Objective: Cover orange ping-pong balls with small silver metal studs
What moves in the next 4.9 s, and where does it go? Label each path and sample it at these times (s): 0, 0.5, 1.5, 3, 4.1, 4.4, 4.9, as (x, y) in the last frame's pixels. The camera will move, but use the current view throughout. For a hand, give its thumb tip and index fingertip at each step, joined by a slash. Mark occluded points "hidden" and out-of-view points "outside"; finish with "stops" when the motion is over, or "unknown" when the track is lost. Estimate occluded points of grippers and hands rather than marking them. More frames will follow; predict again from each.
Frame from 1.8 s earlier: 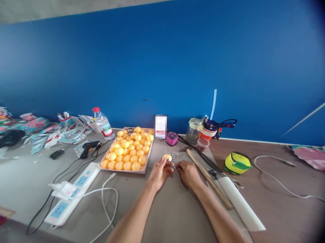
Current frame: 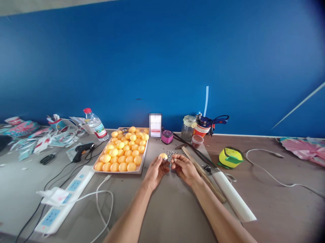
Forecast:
left hand: (162, 156)/(166, 158) (164, 159)/(168, 160) (167, 162)/(169, 162) (158, 154)/(163, 159) (158, 154)/(163, 159) stops
right hand: (174, 159)/(173, 157) (171, 161)/(172, 161) (170, 163)/(173, 165) (173, 166)/(172, 166) (178, 162)/(176, 162) (176, 162)/(174, 162) (173, 159)/(172, 158)

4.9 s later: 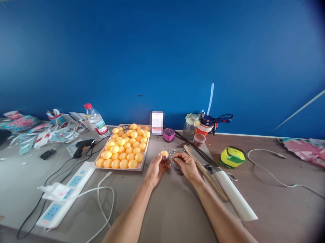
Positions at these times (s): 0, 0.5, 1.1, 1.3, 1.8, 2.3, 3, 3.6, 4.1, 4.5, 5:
right hand: (174, 158)/(174, 157) (172, 160)/(172, 161) (172, 160)/(173, 160) (171, 161)/(173, 162) (171, 162)/(173, 164) (171, 161)/(173, 162) (171, 165)/(169, 161) (177, 159)/(173, 158) (172, 158)/(172, 159) (170, 161)/(170, 162) (169, 161)/(168, 161)

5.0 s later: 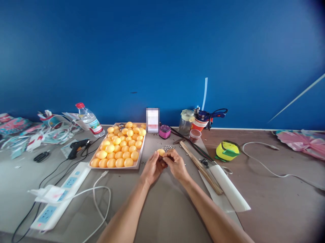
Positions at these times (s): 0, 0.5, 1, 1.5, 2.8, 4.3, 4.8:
right hand: (164, 158)/(164, 158) (165, 159)/(166, 160) (164, 159)/(168, 160) (173, 155)/(173, 148) (172, 155)/(170, 153) (166, 160)/(164, 161) (166, 160)/(165, 160)

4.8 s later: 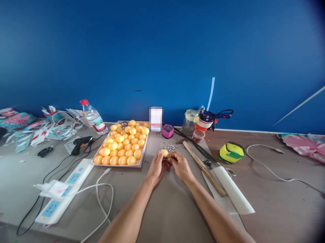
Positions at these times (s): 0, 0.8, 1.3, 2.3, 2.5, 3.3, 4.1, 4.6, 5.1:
left hand: (162, 151)/(167, 155) (162, 151)/(168, 156) (156, 148)/(164, 154) (158, 148)/(165, 155) (159, 148)/(167, 156) (160, 150)/(167, 156) (161, 151)/(168, 158) (155, 147)/(161, 155) (156, 147)/(162, 155)
right hand: (169, 159)/(168, 159) (167, 157)/(169, 154) (171, 159)/(168, 151) (175, 153)/(175, 154) (170, 157)/(169, 155) (168, 159)/(169, 159) (167, 157)/(170, 159) (172, 160)/(169, 159) (169, 160)/(168, 162)

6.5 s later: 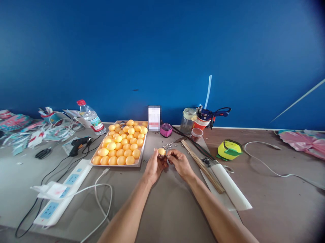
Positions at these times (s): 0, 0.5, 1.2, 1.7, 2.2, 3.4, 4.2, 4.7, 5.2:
left hand: (156, 147)/(164, 155) (158, 148)/(166, 155) (161, 150)/(166, 158) (154, 146)/(161, 153) (155, 147)/(161, 154) (156, 147)/(165, 152) (159, 149)/(166, 155) stops
right hand: (167, 156)/(168, 157) (167, 158)/(167, 159) (166, 158)/(168, 158) (172, 154)/(173, 145) (168, 159)/(164, 160) (169, 155)/(170, 154) (166, 157)/(167, 157) stops

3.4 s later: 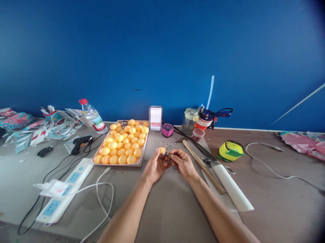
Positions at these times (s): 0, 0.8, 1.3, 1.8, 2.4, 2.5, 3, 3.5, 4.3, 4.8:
small cluster of silver studs: hidden hidden hidden hidden hidden hidden hidden (179, 165) (173, 161) (171, 161)
right hand: (171, 155)/(171, 154) (168, 157)/(169, 157) (168, 158)/(168, 158) (167, 156)/(170, 158) (172, 158)/(173, 152) (173, 158)/(174, 152) (174, 158)/(173, 160) (177, 152)/(176, 150) (175, 151)/(173, 152) (175, 152)/(176, 151)

